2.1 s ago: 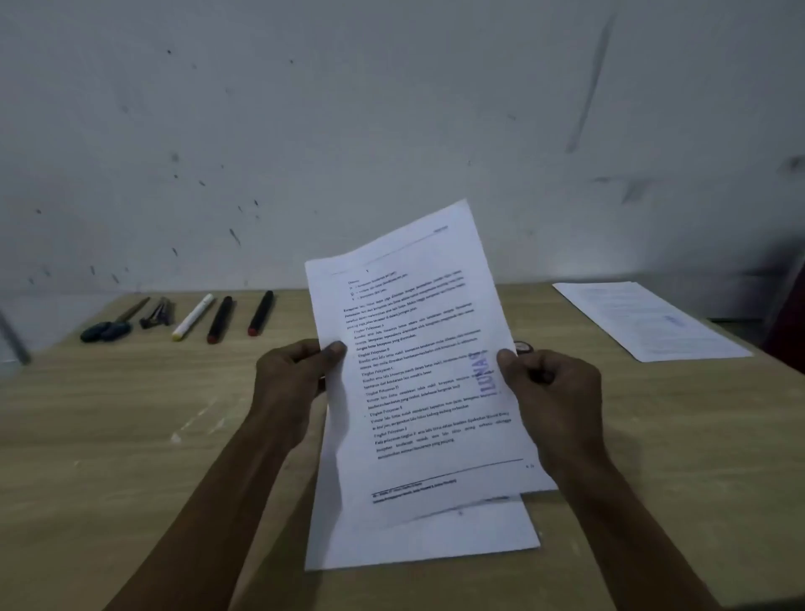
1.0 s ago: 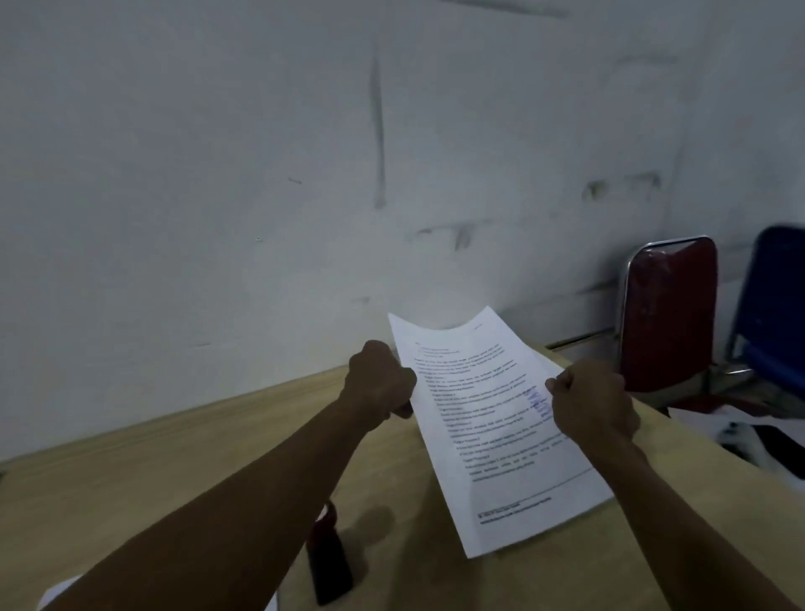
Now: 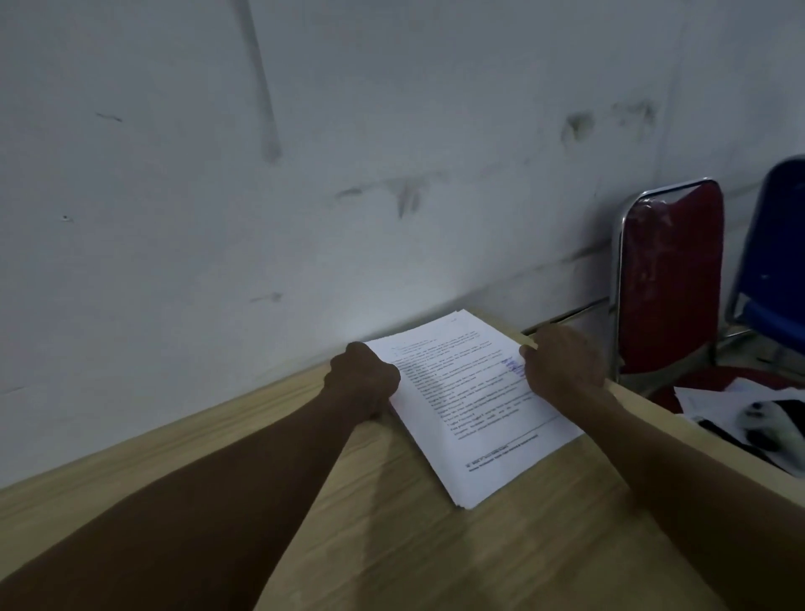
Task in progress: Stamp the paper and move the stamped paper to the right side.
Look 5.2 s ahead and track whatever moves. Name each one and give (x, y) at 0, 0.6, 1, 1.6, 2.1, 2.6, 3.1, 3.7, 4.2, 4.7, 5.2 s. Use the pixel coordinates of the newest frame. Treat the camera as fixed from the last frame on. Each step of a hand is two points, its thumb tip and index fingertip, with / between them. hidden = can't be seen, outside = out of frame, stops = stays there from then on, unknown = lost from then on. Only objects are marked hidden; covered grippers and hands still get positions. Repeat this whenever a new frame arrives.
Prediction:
printed sheet with footer line: (472, 397) (473, 395) (475, 395) (482, 368) stops
left hand: (392, 376)/(380, 370) (398, 376)/(391, 379) (404, 379)/(396, 386) (221, 458)/(216, 470) outside outside unknown
right hand: (524, 343)/(539, 345) (523, 352)/(530, 339) (510, 359)/(525, 340) (319, 522)/(349, 471) outside outside unknown

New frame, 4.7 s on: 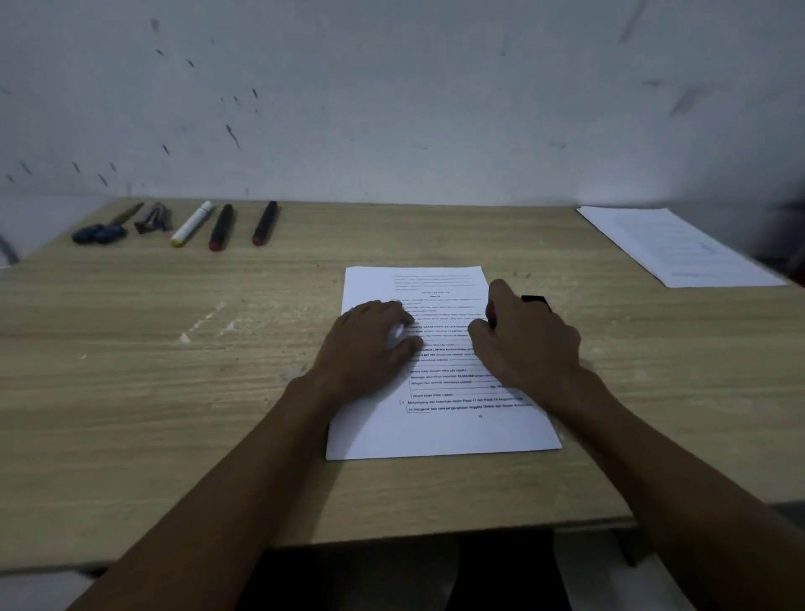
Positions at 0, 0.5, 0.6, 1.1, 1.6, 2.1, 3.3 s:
printed sheet with dense text: (430, 355) (430, 355) (430, 355) (430, 355) (430, 355) (430, 355) (480, 286)
red-handled rubber stamp: (493, 319) (555, 288) (565, 285) (547, 289) stops
left hand: (420, 335)/(411, 322) (425, 322)/(414, 301) (423, 318)/(412, 297) (414, 306)/(405, 287) (403, 310)/(397, 291) (386, 327)/(356, 320) (405, 235)/(397, 268)
right hand: (483, 315)/(494, 315) (550, 283)/(549, 269) (563, 281)/(560, 266) (542, 279)/(542, 251) (530, 283)/(566, 236) (488, 341)/(517, 359) (603, 268)/(604, 270)

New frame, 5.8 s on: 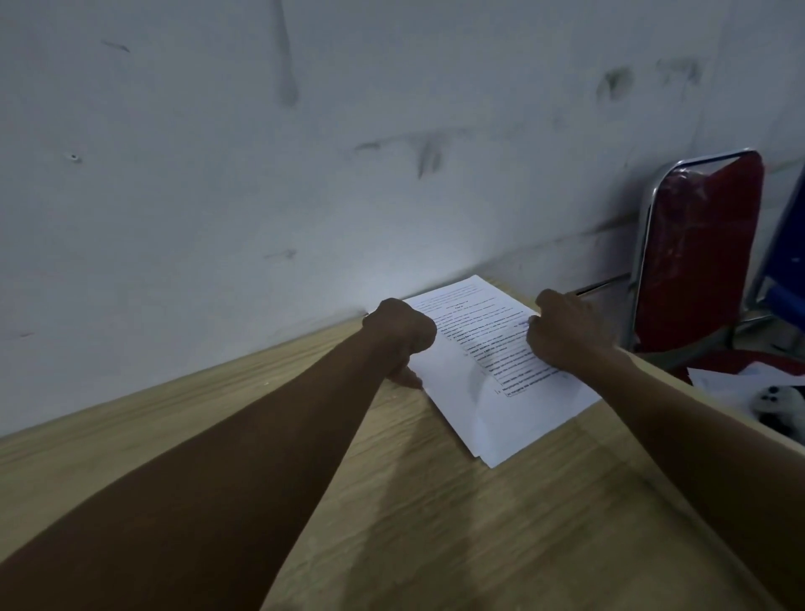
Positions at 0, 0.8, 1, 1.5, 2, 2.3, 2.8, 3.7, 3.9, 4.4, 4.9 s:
printed sheet with dense text: (484, 363) (493, 339) stops
left hand: (429, 344)/(421, 338) (226, 403)/(218, 358) outside/(19, 480) outside outside outside outside outside outside outside outside
right hand: (529, 319)/(540, 306) (338, 448)/(354, 417) outside/(199, 551) outside outside outside outside outside outside outside outside

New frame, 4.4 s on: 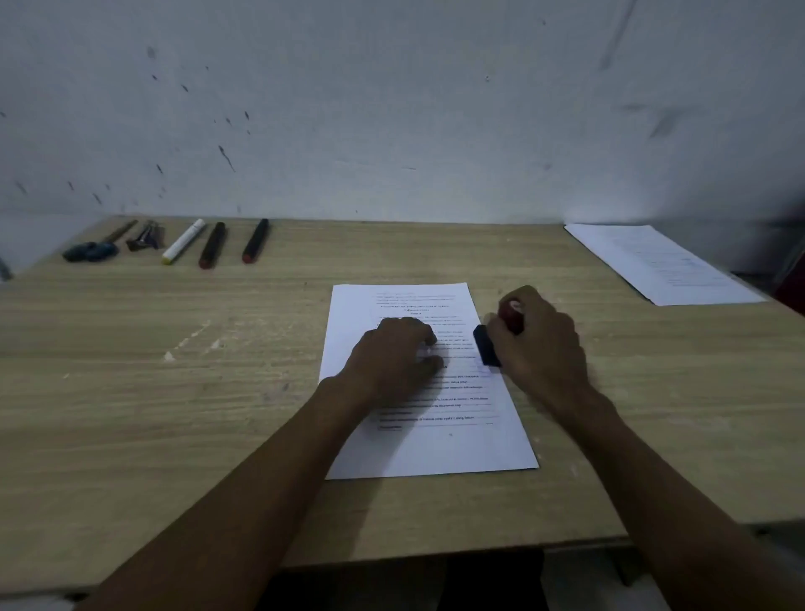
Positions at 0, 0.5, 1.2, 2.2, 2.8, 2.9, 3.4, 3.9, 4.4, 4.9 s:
printed sheet with centered headings: (418, 375) (418, 375) (418, 375) (418, 375) (418, 375) (418, 375) (413, 369) (422, 360) (424, 361) (438, 293)
red-handled rubber stamp: (499, 331) (544, 308) (523, 304) (527, 304) stops
left hand: (441, 356)/(433, 339) (430, 326)/(424, 306) (408, 316)/(403, 296) (408, 343)/(400, 327) (390, 340)/(379, 310) (377, 342)/(358, 310) (375, 343)/(355, 327) (368, 344)/(330, 306) (350, 329)/(318, 300) (354, 264)/(356, 269)
right hand: (488, 314)/(500, 311) (532, 292)/(541, 291) (512, 289)/(522, 278) (510, 309)/(533, 285) (497, 341)/(512, 342) (477, 350)/(499, 365) (475, 355)/(488, 346) (496, 338)/(500, 336) (505, 331)/(506, 327) (529, 279)/(529, 287)

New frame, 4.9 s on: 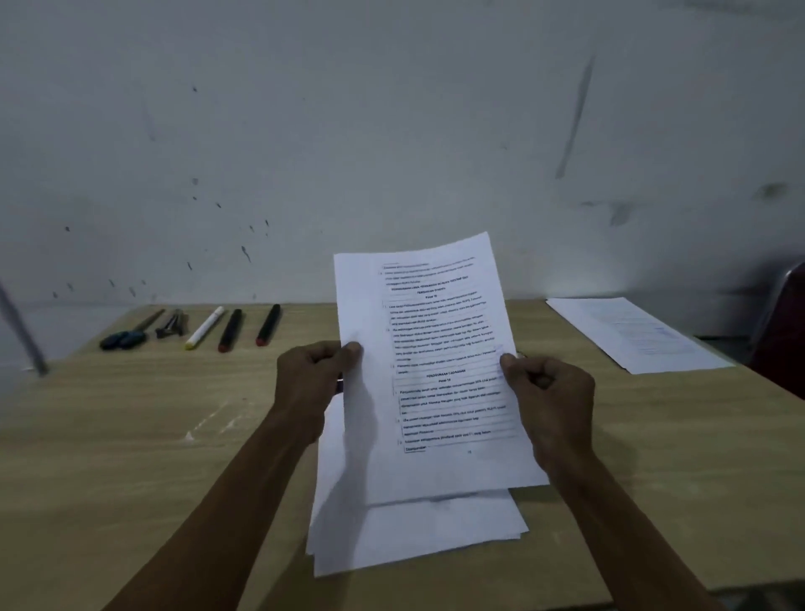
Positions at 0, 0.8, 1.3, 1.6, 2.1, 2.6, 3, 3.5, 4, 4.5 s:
printed sheet with centered headings: (430, 368) (601, 311) (640, 343) (640, 333) (630, 335) (634, 336) stops
left hand: (357, 347)/(359, 351) (541, 268)/(538, 275) (588, 319)/(582, 314) (591, 314)/(589, 308) (590, 314)/(578, 312) (606, 318)/(596, 316) (608, 308)/(603, 308) (578, 287)/(569, 292) (455, 327)/(456, 329) (421, 396)/(416, 376)
right hand: (503, 356)/(503, 363) (664, 300)/(671, 280) (693, 337)/(695, 327) (689, 327)/(692, 323) (677, 322)/(682, 320) (666, 322)/(679, 324) (658, 322)/(672, 318) (593, 322)/(595, 319) (493, 360)/(522, 354) (491, 363)/(504, 360)

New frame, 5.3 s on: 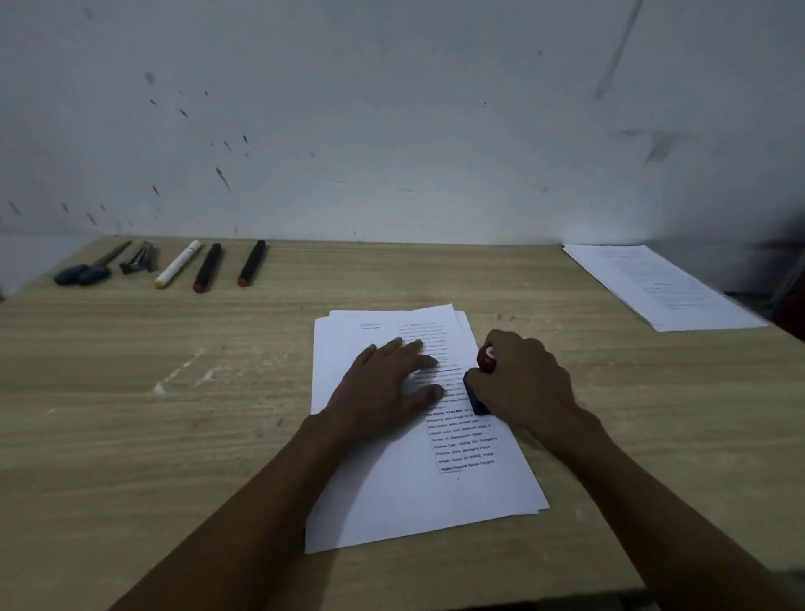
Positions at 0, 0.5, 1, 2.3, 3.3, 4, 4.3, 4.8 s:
printed sheet with handwritten notes: (409, 422) (409, 422) (409, 422) (409, 422) (409, 422) (409, 422) (409, 422) (412, 401)
red-handled rubber stamp: (482, 378) (479, 378) (476, 380) (536, 334) stops
left hand: (440, 388)/(434, 358) (439, 386)/(433, 356) (439, 386)/(433, 355) (450, 360)/(439, 327) (410, 347)/(405, 324) (388, 349)/(382, 321) (354, 371)/(332, 342) (356, 381)/(331, 373)
right hand: (469, 370)/(484, 362) (466, 371)/(482, 363) (464, 365)/(482, 363) (527, 323)/(544, 320) (524, 320)/(543, 313) (520, 337)/(566, 314) (465, 385)/(495, 399) (474, 394)/(488, 385)

